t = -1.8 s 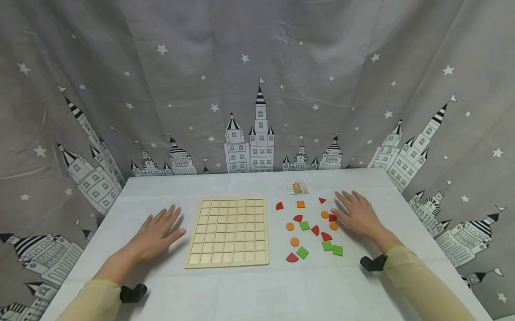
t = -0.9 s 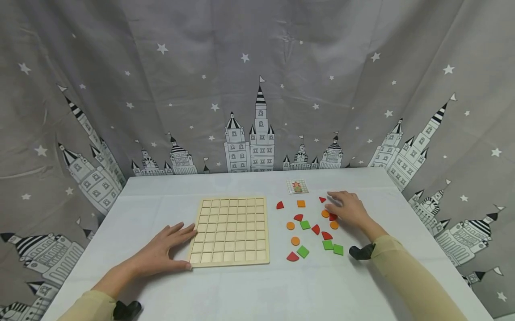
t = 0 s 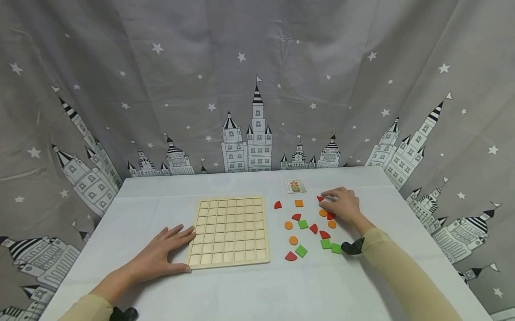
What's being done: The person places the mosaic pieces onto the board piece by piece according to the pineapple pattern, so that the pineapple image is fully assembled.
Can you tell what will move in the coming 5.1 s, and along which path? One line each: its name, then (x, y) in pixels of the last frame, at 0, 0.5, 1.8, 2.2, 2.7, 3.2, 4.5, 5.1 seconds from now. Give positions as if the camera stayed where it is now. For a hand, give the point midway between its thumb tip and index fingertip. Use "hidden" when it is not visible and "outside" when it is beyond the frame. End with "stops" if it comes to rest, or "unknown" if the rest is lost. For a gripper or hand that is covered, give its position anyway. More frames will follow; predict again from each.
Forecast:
red triangle tile: (320, 199) (320, 198) (320, 198) (320, 198) (320, 199) (294, 196) (231, 211) (231, 211)
right hand: (312, 199) (312, 199) (314, 198) (314, 199) (314, 199) (287, 197) (223, 209) (223, 209)

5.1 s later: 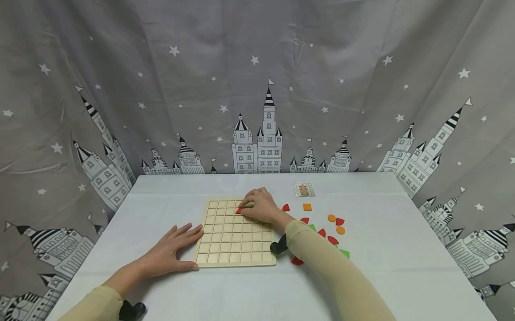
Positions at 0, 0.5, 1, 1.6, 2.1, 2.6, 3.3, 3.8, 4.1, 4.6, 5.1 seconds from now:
right hand: (231, 210) (231, 210) (233, 206) (269, 207) (312, 207) (329, 208) (306, 206) (301, 206) (300, 206) (300, 206) (295, 205)

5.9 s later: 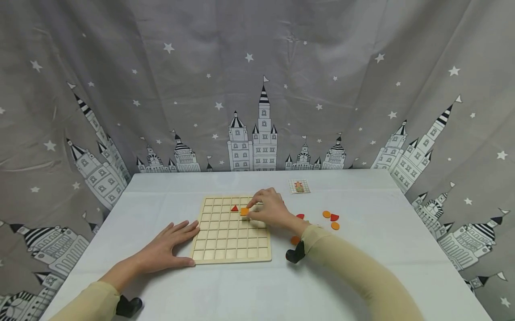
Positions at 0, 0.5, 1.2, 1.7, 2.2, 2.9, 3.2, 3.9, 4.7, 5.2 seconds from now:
orange square tile: (245, 211) (237, 214) stops
right hand: (238, 212) (230, 214) (229, 214) (230, 214) (237, 212) (291, 197) (310, 196) (329, 209) (324, 212) (319, 213)

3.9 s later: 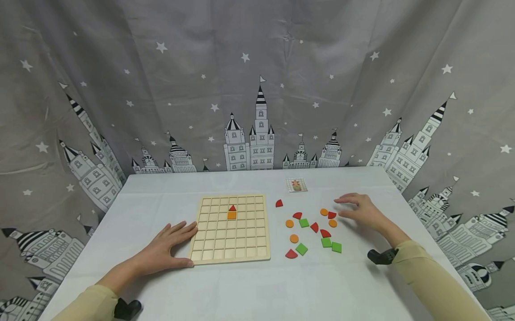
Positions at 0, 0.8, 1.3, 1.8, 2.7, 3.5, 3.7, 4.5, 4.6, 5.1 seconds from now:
red quarter-circle tile: (332, 215) (330, 212) (330, 211) (330, 211) (329, 205) (264, 203) (254, 206) (242, 212) stops
right hand: (327, 207) (321, 211) (316, 212) (317, 211) (315, 207) (252, 205) (241, 208) (229, 215) stops

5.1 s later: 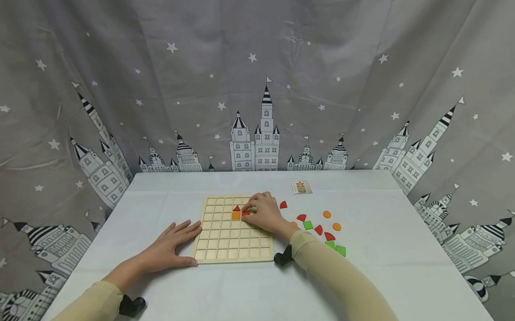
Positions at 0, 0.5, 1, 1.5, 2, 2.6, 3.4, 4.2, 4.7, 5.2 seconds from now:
right hand: (233, 215) (235, 213) (245, 208) (277, 205) (291, 211) (276, 205) (274, 206) (275, 206) (275, 206) (268, 206)

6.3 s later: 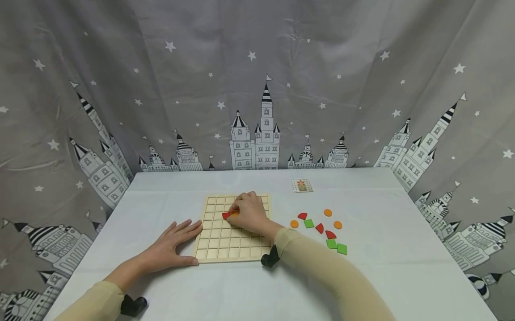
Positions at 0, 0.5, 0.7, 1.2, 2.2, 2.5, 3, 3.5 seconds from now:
right hand: (220, 217) (221, 217) (220, 216) (221, 216) (241, 198) (263, 205) (301, 211) (319, 211)

